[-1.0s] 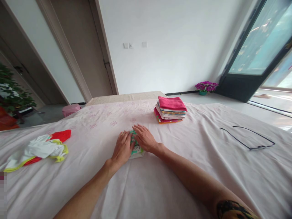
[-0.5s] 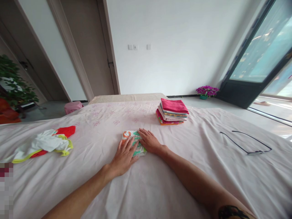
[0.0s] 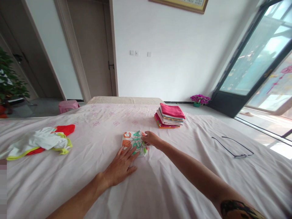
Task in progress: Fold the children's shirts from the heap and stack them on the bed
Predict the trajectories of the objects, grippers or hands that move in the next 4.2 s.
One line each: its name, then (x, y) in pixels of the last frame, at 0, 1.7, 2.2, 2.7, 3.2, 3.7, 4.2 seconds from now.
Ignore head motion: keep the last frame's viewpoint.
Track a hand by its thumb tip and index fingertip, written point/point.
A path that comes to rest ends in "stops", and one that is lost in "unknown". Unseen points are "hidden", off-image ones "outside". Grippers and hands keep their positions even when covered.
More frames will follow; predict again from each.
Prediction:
folded shirt with green and orange print: hidden (175, 102) (175, 105) (175, 108) stops
left hand: (136, 168)/(140, 153) (131, 161)/(137, 160) stops

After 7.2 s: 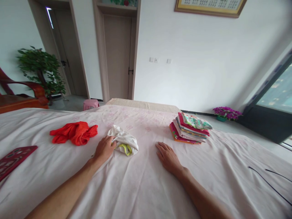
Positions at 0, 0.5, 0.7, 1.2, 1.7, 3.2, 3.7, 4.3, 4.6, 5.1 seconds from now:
white Daisy shirt with yellow trim: (124, 141) (125, 144) (126, 148) (131, 152) (128, 154) (135, 165) (136, 150) (130, 146) (135, 99) (135, 134)
left hand: (114, 141)/(115, 138) (116, 141)/(117, 140) (119, 140)/(120, 141) (120, 144)/(122, 141) (117, 142)/(117, 141) (131, 159)/(129, 162) (116, 135)/(114, 130) (110, 126)/(110, 124) (104, 98)/(105, 95) (107, 144)/(114, 141)
right hand: (159, 152)/(156, 145) (159, 153)/(156, 146) (159, 153)/(156, 146) (157, 155)/(153, 151) (157, 155)/(152, 151) (140, 157)/(136, 150) (157, 137)/(158, 138) (162, 135)/(162, 134) (169, 103)/(167, 100) (166, 147)/(159, 145)

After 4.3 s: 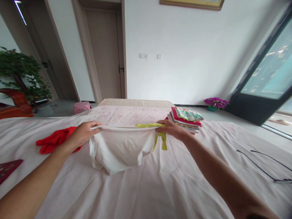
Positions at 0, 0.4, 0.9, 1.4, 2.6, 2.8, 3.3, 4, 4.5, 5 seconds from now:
white Daisy shirt with yellow trim: (125, 146) (126, 97) (130, 133) (130, 138) (131, 147) stops
left hand: (103, 129)/(102, 126) (92, 100)/(93, 96) (102, 147)/(109, 143) (102, 156)/(105, 152) (121, 136)/(123, 134) (125, 134)/(123, 130) (115, 132)/(112, 128) (123, 146)/(122, 137) (111, 153)/(112, 144) (110, 153)/(112, 145)
right hand: (156, 131)/(157, 130) (161, 99)/(158, 96) (162, 142)/(155, 141) (165, 148)/(159, 148) (150, 131)/(148, 126) (140, 130)/(141, 124) (149, 125)/(151, 121) (146, 136)/(147, 129) (172, 144)/(171, 141) (172, 156)/(168, 146)

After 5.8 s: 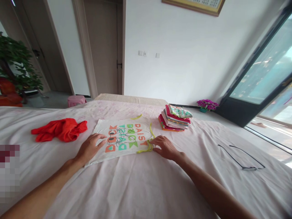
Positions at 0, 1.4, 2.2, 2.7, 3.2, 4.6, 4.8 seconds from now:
white Daisy shirt with yellow trim: (121, 138) (125, 132) (126, 132) (128, 138) stops
left hand: (105, 141)/(105, 139) (98, 132)/(98, 131) (99, 142)/(108, 138) (118, 149)/(119, 139) (114, 139)/(113, 131) stops
right hand: (155, 149)/(149, 143) (149, 129)/(150, 131) (150, 137)/(144, 136) (142, 143)/(139, 134) (147, 129)/(145, 128) (146, 122)/(145, 119) (145, 124)/(146, 119)

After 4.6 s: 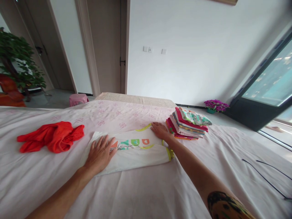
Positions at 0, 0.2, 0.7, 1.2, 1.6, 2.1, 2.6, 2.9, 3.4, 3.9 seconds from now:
white Daisy shirt with yellow trim: (130, 150) (130, 150) (130, 150) (130, 150) (129, 149) (129, 150) (127, 151) (126, 152) (126, 156) (126, 157)
left hand: (115, 149)/(114, 139) (115, 149)/(114, 139) (115, 149)/(114, 139) (115, 149)/(114, 139) (115, 149)/(114, 140) (115, 149)/(114, 140) (106, 140)/(108, 136) (97, 136)/(99, 129) (89, 148)/(92, 145) (83, 155)/(91, 154)
right hand: (152, 128)/(152, 124) (152, 130)/(152, 124) (153, 127)/(154, 126) (150, 131)/(149, 129) (151, 134)/(148, 130) (153, 129)/(151, 126) (152, 127)/(151, 124) (150, 132)/(149, 130) (159, 140)/(154, 140) (164, 143)/(158, 144)

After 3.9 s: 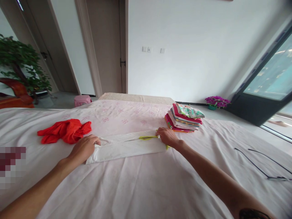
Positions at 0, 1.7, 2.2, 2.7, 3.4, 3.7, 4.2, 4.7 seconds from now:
white Daisy shirt with yellow trim: (129, 146) (127, 145) (132, 144) (144, 144) (139, 144) (131, 145) (128, 146) (137, 148)
left hand: (93, 145)/(99, 144) (102, 143)/(95, 145) (115, 133)/(113, 133) unknown
right hand: (162, 135)/(156, 136) (149, 143)/(150, 134) (149, 143)/(150, 135) (151, 143)/(151, 137) (144, 152)/(141, 141) (149, 146)/(146, 139) (153, 143)/(147, 137) (154, 144)/(148, 137)

